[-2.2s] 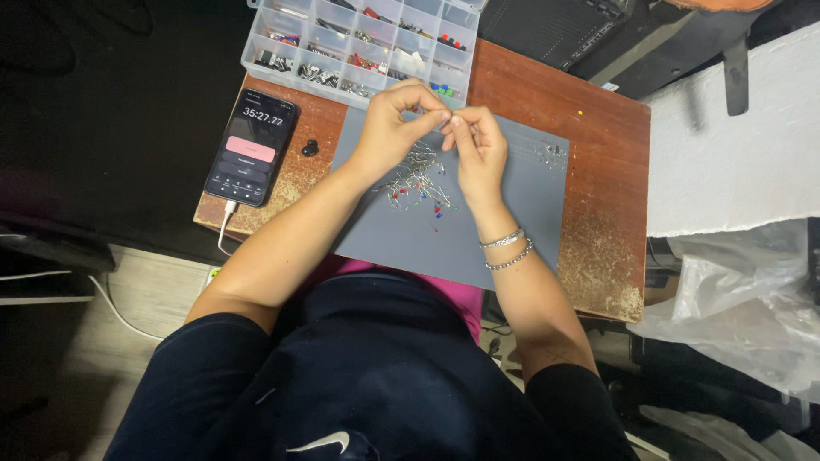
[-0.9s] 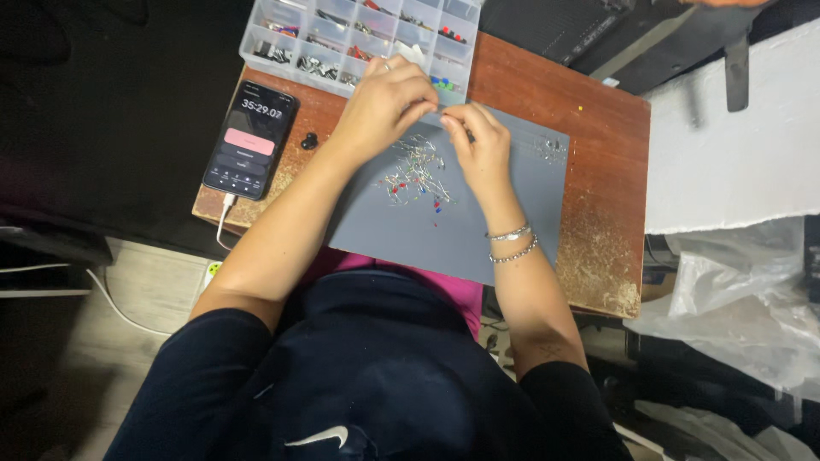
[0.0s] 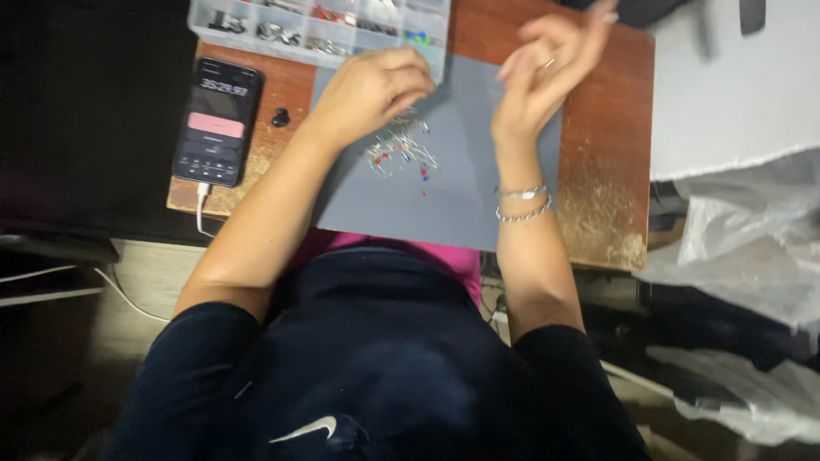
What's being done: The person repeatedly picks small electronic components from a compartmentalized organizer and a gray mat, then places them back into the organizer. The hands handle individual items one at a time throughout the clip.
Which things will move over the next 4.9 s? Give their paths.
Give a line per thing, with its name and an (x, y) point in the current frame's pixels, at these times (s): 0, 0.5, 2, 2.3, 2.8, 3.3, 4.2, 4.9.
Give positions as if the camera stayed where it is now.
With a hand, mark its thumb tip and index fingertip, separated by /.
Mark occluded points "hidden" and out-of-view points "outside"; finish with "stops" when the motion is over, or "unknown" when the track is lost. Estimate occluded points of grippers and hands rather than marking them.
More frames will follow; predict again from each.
left hand: (429, 92)/(426, 93) (417, 178)/(427, 174) (414, 77)/(415, 62) (413, 68)/(412, 65) (417, 68)/(413, 72) (414, 66)/(407, 70) (386, 28)/(385, 38) (413, 69)/(410, 67)
right hand: (549, 46)/(610, 12) (557, 28)/(569, 12) (437, 73)/(438, 73) (431, 76)/(432, 75) (431, 76)/(433, 77) (422, 82)/(429, 80) (420, 79)/(419, 82) (423, 79)/(419, 88)

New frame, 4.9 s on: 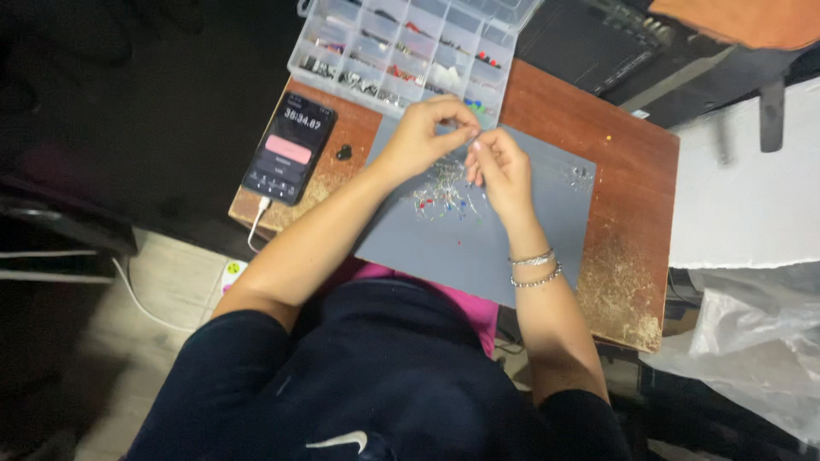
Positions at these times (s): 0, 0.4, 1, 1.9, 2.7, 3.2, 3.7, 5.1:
left hand: (476, 134)/(474, 132) (482, 138)/(469, 141) (481, 142)/(478, 136) (473, 127)/(471, 132) (466, 135)/(467, 135) (435, 91)/(439, 84) (472, 172)/(480, 165) (492, 143)/(491, 144)
right hand: (479, 143)/(473, 149) (475, 147)/(471, 152) (477, 148)/(470, 147) (473, 147)/(469, 151) (482, 142)/(475, 140) (549, 127)/(542, 104) (571, 128)/(554, 122) (478, 149)/(478, 160)

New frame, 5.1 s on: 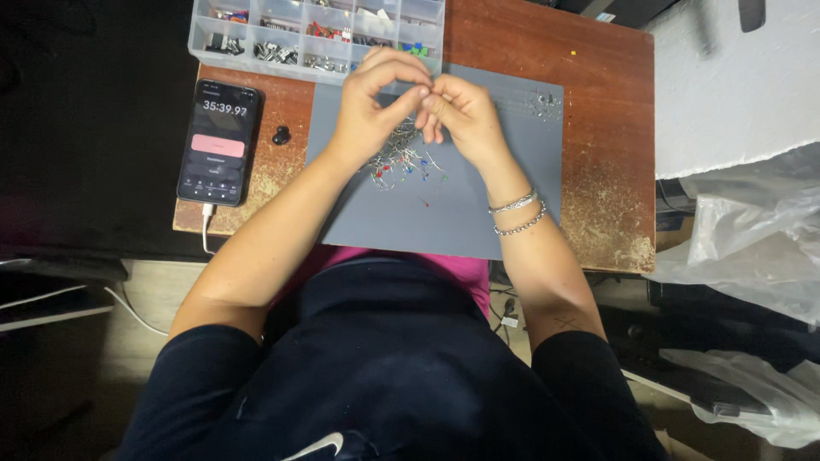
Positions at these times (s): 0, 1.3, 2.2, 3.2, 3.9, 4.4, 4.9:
left hand: (428, 87)/(428, 88) (418, 81)/(410, 85) (415, 72)/(412, 64) (422, 88)/(412, 73) (366, 56)/(372, 50) (431, 139)/(424, 135) (429, 88)/(429, 87)
right hand: (421, 97)/(425, 109) (417, 95)/(418, 103) (431, 94)/(431, 103) (433, 91)/(429, 99) (457, 71)/(449, 47) (463, 65)/(460, 69) (436, 87)/(426, 81)

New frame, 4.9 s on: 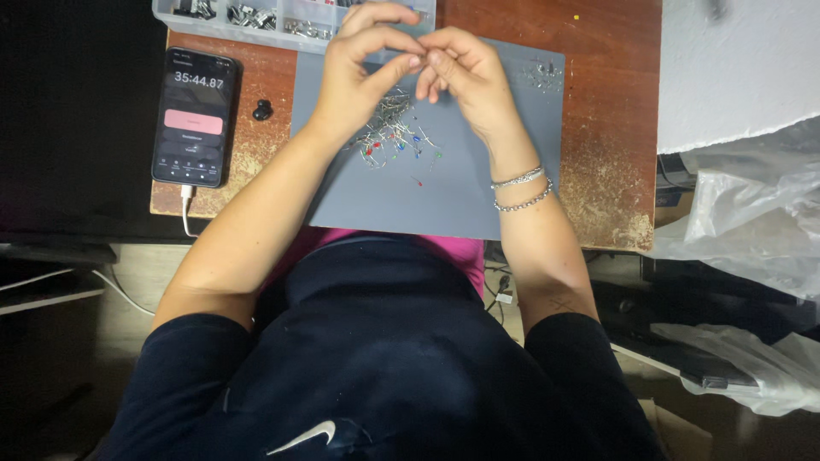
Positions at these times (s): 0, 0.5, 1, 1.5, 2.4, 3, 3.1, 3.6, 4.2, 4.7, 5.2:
red LED: (377, 145) (377, 145) (377, 145) (377, 145) (377, 145) hidden hidden hidden (389, 73) (434, 36) (412, 50)
left hand: (421, 57)/(421, 55) (418, 50)/(417, 51) (404, 36)/(399, 45) (406, 50)/(398, 51) (372, 36)/outside (373, 141)/(366, 140) (369, 130)/(365, 136) (348, 107)/(349, 108) (381, 74)/(381, 80) (420, 27)/(420, 38) (406, 38)/(407, 43)
right hand: (429, 56)/(418, 49) (422, 57)/(421, 64) (425, 59)/(425, 61) (427, 59)/(424, 63) (440, 45)/(429, 36) (441, 46)/(430, 50) (441, 44)/(431, 49) (413, 85)/(404, 85) (395, 94)/(391, 75) (446, 36)/(444, 35) (414, 63)/(409, 58)

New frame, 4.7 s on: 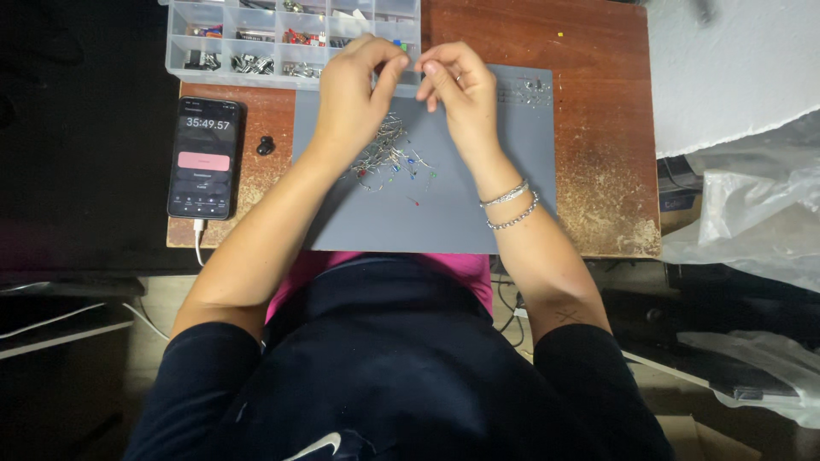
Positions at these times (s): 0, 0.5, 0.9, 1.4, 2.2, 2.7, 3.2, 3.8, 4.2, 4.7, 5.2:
red LED: (414, 65) (394, 80) (397, 83) (399, 81) (396, 79) (398, 78) (396, 79) (396, 83) (401, 79) (396, 84) (400, 77)
left hand: (400, 58)/(402, 68) (389, 69)/(390, 73) (394, 79)/(389, 81) (401, 76)/(393, 78) (381, 59)/(387, 66) (390, 65)/(388, 69) (390, 71)/(390, 76) (389, 64)/(394, 74) (397, 77)/(400, 77) (364, 44)/(377, 50) (384, 64)/(385, 69)
right hand: (427, 63)/(425, 63) (401, 90)/(395, 86) (401, 91)/(398, 91) (401, 88)/(402, 98) (408, 82)/(403, 86) (409, 82)/(405, 83) (408, 81)/(407, 84) (408, 86)/(403, 91) (407, 88)/(404, 97) (409, 86)/(404, 91) (416, 76)/(412, 80)

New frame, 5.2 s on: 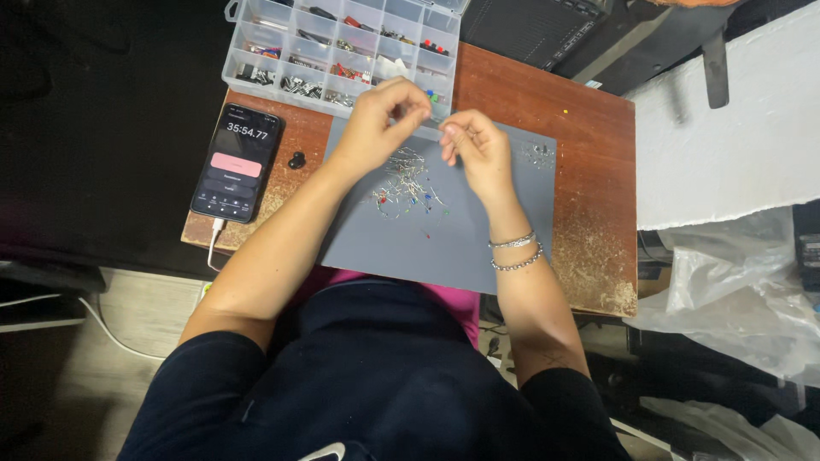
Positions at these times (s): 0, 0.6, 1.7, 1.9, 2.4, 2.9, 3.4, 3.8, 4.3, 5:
red LED: (382, 200) (382, 200) (376, 200) (393, 184) (442, 137) (453, 125) (448, 127) (441, 128) (449, 124) (447, 116)
right hand: (448, 126)/(443, 129) (442, 131)/(436, 133) (382, 199)/(385, 199) (406, 175)/(399, 174) (444, 134)/(448, 135) (457, 124)/(459, 123) (452, 126)/(452, 128) (442, 131)/(444, 130) (458, 120)/(455, 121) (459, 119)/(455, 112)

